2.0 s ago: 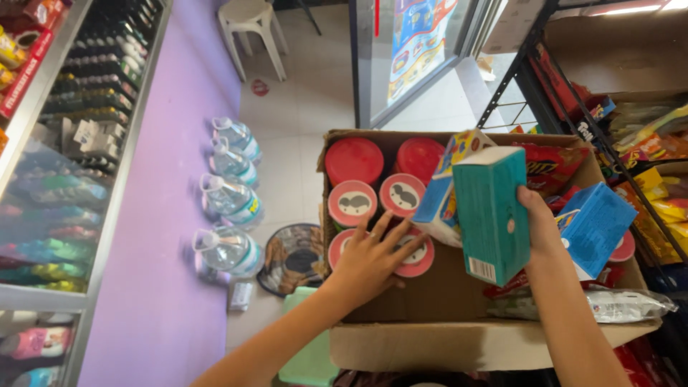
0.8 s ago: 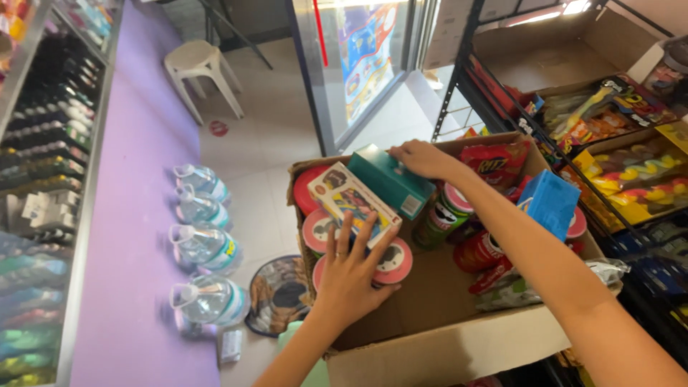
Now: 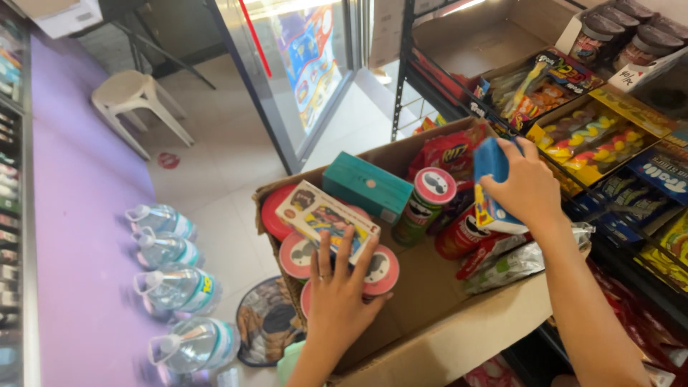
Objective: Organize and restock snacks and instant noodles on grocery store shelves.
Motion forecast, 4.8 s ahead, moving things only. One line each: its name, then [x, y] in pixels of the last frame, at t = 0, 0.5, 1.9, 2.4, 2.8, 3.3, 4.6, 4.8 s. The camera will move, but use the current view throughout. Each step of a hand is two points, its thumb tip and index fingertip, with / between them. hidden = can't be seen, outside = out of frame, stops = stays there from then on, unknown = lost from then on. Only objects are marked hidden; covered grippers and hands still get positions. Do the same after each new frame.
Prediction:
white cartoon-printed snack box: [326, 220] [319, 217] [318, 211] [312, 210] [314, 206] stops
blue and yellow snack box: [497, 185] [350, 184] [457, 306] stops
red Pringles can: [462, 234] [462, 234] [474, 231] [499, 315] outside [348, 371] outside outside
red Pringles can: [536, 218] [536, 218] [536, 218] [536, 218] [536, 218] [536, 218] [520, 198] [532, 185]
left hand: [387, 296]/[373, 237] [386, 293]/[365, 238] [383, 281]/[361, 225] [376, 273]/[361, 222] [365, 266]/[365, 242] [370, 275]/[363, 241] [374, 270]/[366, 236] [379, 272]/[363, 238]
right hand: [484, 181]/[500, 140] [350, 172]/[344, 158] [481, 230]/[470, 180] [476, 274]/[459, 204] [397, 360]/[360, 301] [371, 359]/[361, 305] [506, 191]/[531, 145] [527, 184]/[572, 124]

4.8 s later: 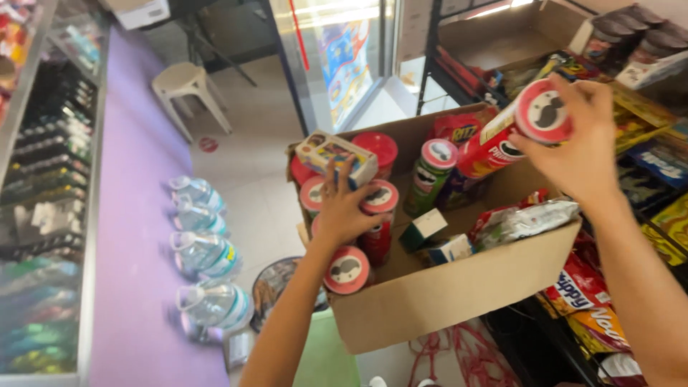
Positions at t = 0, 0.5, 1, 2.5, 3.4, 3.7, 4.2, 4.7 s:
red Pringles can: [513, 131] [392, 246] [382, 251] [391, 252] [365, 251] [363, 251] [373, 259] [373, 259]
green Pringles can: [431, 174] [431, 174] [431, 174] [431, 174] [431, 174] [431, 174] [393, 188] [404, 154]
left hand: [387, 220]/[376, 190] [374, 215]/[377, 185] [386, 215]/[378, 180] [392, 218]/[379, 185] [387, 216]/[383, 196] [388, 223]/[381, 193] stops
right hand: [517, 140]/[554, 86] [403, 270]/[398, 212] [394, 271]/[393, 212] [410, 285]/[391, 237] [370, 284]/[391, 203] [382, 283]/[391, 209] [389, 206]/[401, 166] [403, 163]/[427, 130]

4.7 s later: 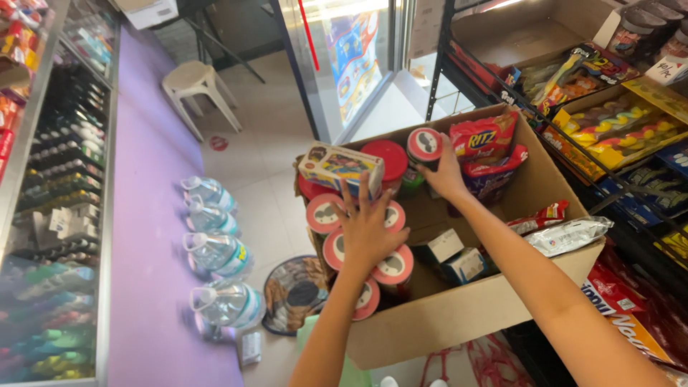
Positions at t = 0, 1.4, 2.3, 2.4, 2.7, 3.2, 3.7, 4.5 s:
teal carton: [439, 248] [439, 248] [410, 238] [407, 236] [413, 241] hidden hidden hidden
white cartoon-printed snack box: [341, 170] [425, 203] [442, 265] [442, 265] [438, 252] [409, 248] [412, 237] [384, 211]
left hand: [405, 231]/[391, 193] [401, 237]/[384, 183] [391, 241]/[385, 198] [393, 241]/[385, 200] [393, 237]/[383, 199] [395, 238]/[383, 200] [394, 239]/[382, 200] [416, 237]/[416, 216]
right hand: [419, 166]/[445, 131] [448, 202]/[457, 192] [405, 257]/[404, 228] [413, 272]/[409, 233] [434, 245]/[442, 239] [415, 272]/[404, 230] [399, 230]/[399, 232] [390, 230]/[387, 235]

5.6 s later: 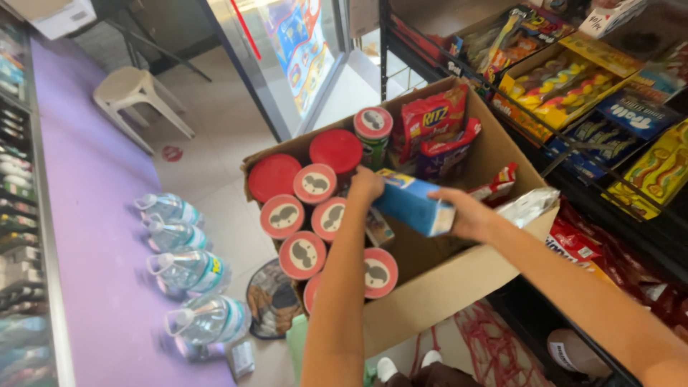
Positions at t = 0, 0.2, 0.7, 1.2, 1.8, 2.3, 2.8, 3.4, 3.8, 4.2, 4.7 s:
blue and yellow snack box: [413, 203] [392, 214] [377, 216] [379, 207] [380, 201] [384, 235] stops
left hand: [380, 176]/[363, 172] [380, 162]/[368, 167] [385, 180]/[383, 179] [410, 205]/[399, 193] [433, 226]/[426, 216] [420, 302]/[429, 238] [587, 292]/[549, 297] [620, 186]/[601, 207] [630, 162]/[628, 157] [547, 180]/[545, 210] [646, 139]/[640, 173]
right hand: [429, 198]/[421, 202] [399, 216]/[394, 213] [390, 227]/[389, 219] [399, 244]/[396, 230] [441, 230]/[437, 210] [446, 267]/[445, 242] [610, 296]/[620, 284] [636, 222]/[638, 219] [612, 201]/[616, 192] [661, 208]/[660, 215] outside

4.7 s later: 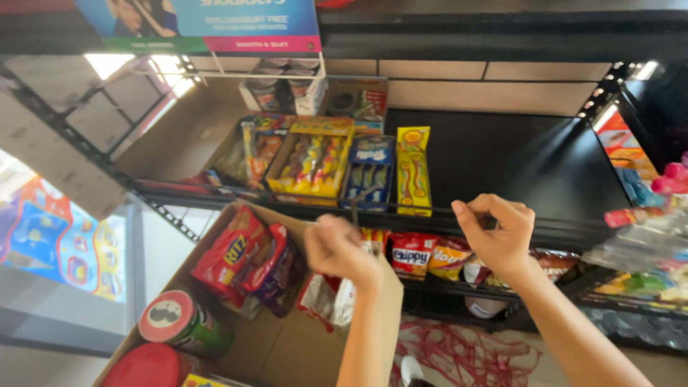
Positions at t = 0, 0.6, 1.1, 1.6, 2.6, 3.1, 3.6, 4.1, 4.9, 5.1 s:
black noodle cup with red lid: hidden hidden outside outside outside outside outside outside outside [197, 30]
left hand: [327, 219]/[345, 240] outside outside outside outside outside outside outside unknown
right hand: [460, 200]/[471, 214] outside outside outside outside outside outside outside unknown

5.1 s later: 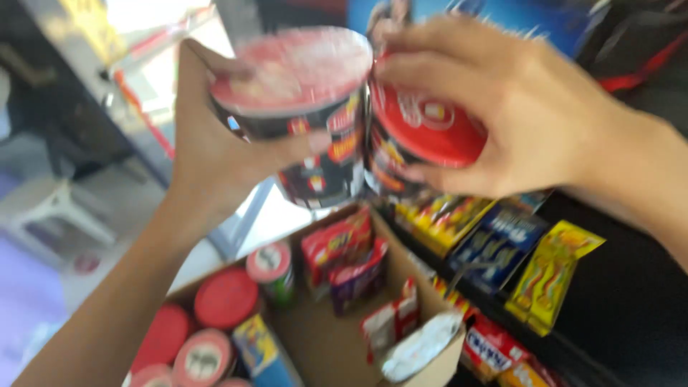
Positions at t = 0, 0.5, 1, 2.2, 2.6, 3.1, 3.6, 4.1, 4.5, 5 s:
black noodle cup with red lid: [303, 113] [239, 253] [221, 285] [315, 295] [318, 296] [314, 297] [302, 305] hidden hidden hidden
black noodle cup with red lid: [421, 129] [334, 295] [325, 304] hidden hidden hidden hidden hidden hidden hidden
left hand: [317, 137]/[230, 71] [258, 269]/[215, 230] [243, 304]/[206, 273] [303, 326]/[304, 278] [322, 329]/[322, 277] [335, 332]/[331, 277] [408, 262]/[385, 268] outside unknown
right hand: [417, 173]/[387, 69] [322, 314]/[296, 272] [345, 324]/[308, 300] [329, 290]/[322, 282] [337, 264]/[328, 280] [348, 281]/[345, 280] [430, 251]/[430, 241] outside unknown

